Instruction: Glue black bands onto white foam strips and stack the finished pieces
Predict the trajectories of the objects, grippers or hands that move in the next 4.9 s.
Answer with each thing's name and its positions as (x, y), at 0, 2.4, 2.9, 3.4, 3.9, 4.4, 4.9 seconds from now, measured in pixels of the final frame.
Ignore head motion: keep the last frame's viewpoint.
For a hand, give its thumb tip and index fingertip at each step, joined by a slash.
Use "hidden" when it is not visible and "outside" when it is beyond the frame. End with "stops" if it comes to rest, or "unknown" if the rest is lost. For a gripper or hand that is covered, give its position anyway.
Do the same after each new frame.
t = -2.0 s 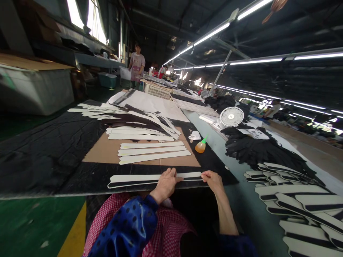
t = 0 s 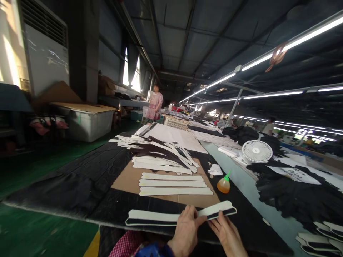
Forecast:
white foam strip: (176, 191) (179, 191) (181, 194) (203, 219) (202, 217) stops
black band: hidden hidden (215, 190) (248, 213) (204, 209) (179, 224) (170, 210)
left hand: (200, 222)/(209, 219) (160, 194)/(167, 192) (143, 187)/(150, 184) (150, 202)/(157, 196) (171, 217)/(171, 211) (172, 219)/(174, 220) (156, 204)/(160, 206)

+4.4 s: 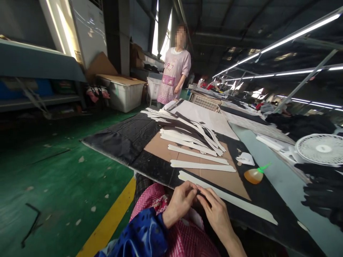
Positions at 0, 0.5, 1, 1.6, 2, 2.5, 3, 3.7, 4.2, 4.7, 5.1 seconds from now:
white foam strip: (224, 196) (220, 195) (218, 194) (218, 194) (217, 192) (218, 192) (218, 194) (219, 194) (220, 195) (222, 195) (220, 193)
black band: (201, 193) (192, 180) (188, 179) (188, 179) (191, 177) (192, 179) (191, 183) (189, 183) (188, 183) (195, 183) (206, 190)
left hand: (195, 188)/(196, 189) (179, 172)/(183, 174) (177, 172)/(182, 174) (179, 175)/(181, 174) (179, 175)/(181, 176) (178, 175)/(181, 176) (180, 175)/(182, 173) (181, 178)/(183, 180) (177, 173)/(180, 173) (189, 183)/(195, 183) (191, 182)/(197, 187)
right hand: (200, 197)/(195, 186) (187, 177)/(184, 176) (184, 178)/(181, 177) (184, 179)/(180, 178) (194, 177)/(196, 181) (195, 181)/(196, 184) (195, 183)/(195, 183) (195, 183)/(195, 185) (195, 183)/(195, 185) (195, 183)/(196, 183) (216, 192)/(218, 195)

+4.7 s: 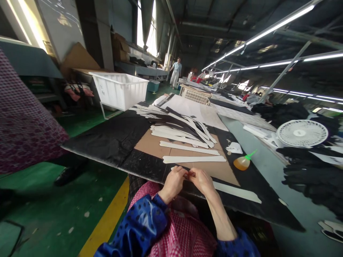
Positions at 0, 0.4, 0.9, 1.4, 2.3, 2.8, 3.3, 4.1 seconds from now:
white foam strip: (214, 185) (212, 183) (212, 183) (202, 184) (199, 186) (199, 185) (198, 185) (189, 183)
black band: (189, 176) (199, 182) (201, 183) (189, 183) (197, 187) (200, 187) (194, 186) (188, 186)
left hand: (182, 177)/(188, 176) (184, 176)/(190, 180) (185, 177)/(190, 180) (168, 173)/(174, 173) (188, 183)/(195, 186) (190, 183)/(195, 188) (187, 175)/(192, 175) (201, 186)/(208, 191)
right hand: (188, 177)/(189, 176) (208, 182)/(210, 185) (207, 183)/(209, 186) (195, 184)/(196, 187) (202, 186)/(204, 186) (213, 189)/(214, 190) (209, 189)/(210, 188) (221, 192)/(222, 191)

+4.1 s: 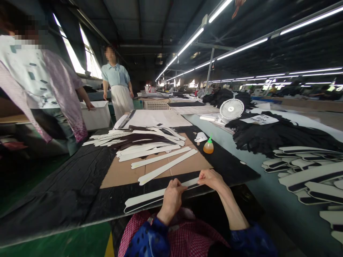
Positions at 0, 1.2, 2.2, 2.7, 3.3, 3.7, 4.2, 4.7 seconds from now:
white foam strip: (170, 191) (168, 192) (166, 193) (166, 192) (165, 193) (166, 193) (163, 191) (167, 191)
black band: (171, 194) (169, 196) (167, 196) (167, 195) (166, 196) (167, 196) (164, 195) (168, 195)
left hand: (182, 188)/(190, 188) (188, 186)/(197, 182) (189, 187)/(198, 184) (189, 189)/(198, 185) (189, 188)/(198, 185) (189, 188)/(198, 184) (187, 190)/(197, 187) (188, 186)/(196, 177)
right hand: (200, 182)/(201, 181) (210, 177)/(209, 177) (212, 177)/(212, 176) (210, 175)/(207, 175) (212, 180)/(209, 182) (215, 177)/(211, 178) (209, 178)/(210, 177) (200, 171)/(197, 173)

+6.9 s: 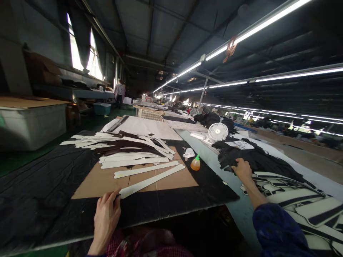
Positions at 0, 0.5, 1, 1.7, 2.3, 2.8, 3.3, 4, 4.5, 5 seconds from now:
white foam strip: (153, 179) (155, 179) (154, 179) (178, 193) (169, 197) (175, 195) stops
black band: (228, 168) (225, 163) (184, 164) (209, 180) (184, 180) (148, 202) (145, 205) (143, 204) (141, 205) (140, 211)
left hand: (118, 196)/(121, 189) (119, 195)/(122, 189) (113, 199)/(119, 185) (133, 204)/(140, 192) (128, 202)/(136, 192) (130, 209)/(136, 192) (129, 209)/(136, 193) (128, 212)/(136, 194) (120, 212)/(133, 206) (130, 214)/(139, 210)
right hand: (233, 165)/(236, 160) (223, 157)/(223, 158) (184, 165)/(182, 162) (206, 178)/(203, 179) (183, 180)/(181, 178) (143, 205)/(140, 206) (140, 207)/(138, 210) (138, 208)/(136, 211) (138, 208)/(135, 211) (138, 208)/(138, 199)

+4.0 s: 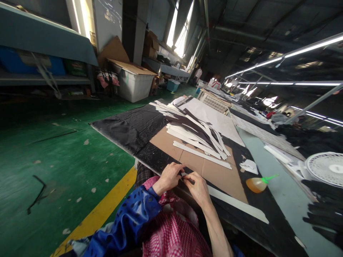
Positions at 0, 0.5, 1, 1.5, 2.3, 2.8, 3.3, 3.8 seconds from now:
black band: (190, 180) (189, 179) (186, 183) (192, 183) (190, 183) (190, 184) (189, 185) (197, 188)
left hand: (178, 177)/(187, 168) (175, 172)/(184, 175) (180, 179)/(186, 182) (180, 181)/(185, 183) (175, 172)/(182, 174) (184, 179)/(184, 184) (183, 177)/(188, 180) (189, 183)/(195, 184)
right hand: (185, 179)/(183, 180) (185, 179)/(182, 180) (185, 179)/(187, 173) (200, 182)/(201, 184) (199, 185)/(199, 187) (199, 185)/(199, 188) (192, 183)/(193, 185) (205, 187)/(205, 189)

